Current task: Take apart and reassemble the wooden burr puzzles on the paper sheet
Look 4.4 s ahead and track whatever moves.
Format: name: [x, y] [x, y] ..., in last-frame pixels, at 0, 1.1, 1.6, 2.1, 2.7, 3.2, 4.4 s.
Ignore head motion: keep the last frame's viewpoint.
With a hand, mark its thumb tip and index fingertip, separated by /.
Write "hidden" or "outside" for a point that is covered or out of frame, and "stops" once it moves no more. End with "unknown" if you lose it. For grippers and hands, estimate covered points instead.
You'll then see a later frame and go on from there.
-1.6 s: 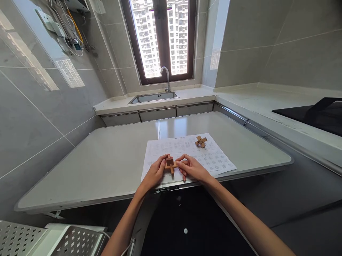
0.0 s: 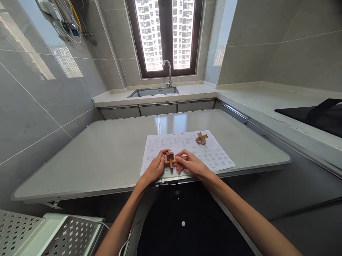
slotted wooden puzzle piece: hidden hidden hidden hidden [185, 159] [181, 162] [179, 169]
left hand: [165, 155]/[170, 151] [176, 167]/[172, 153] [176, 172]/[170, 149] [170, 169]/[168, 150] [173, 167]/[163, 148] [175, 170]/[166, 149] [167, 162]/[174, 154]
right hand: [174, 156]/[177, 158] [178, 160]/[176, 158] [177, 164]/[173, 162] [164, 171]/[171, 151] [181, 165]/[183, 150] [179, 162]/[176, 152] [180, 162]/[178, 163]

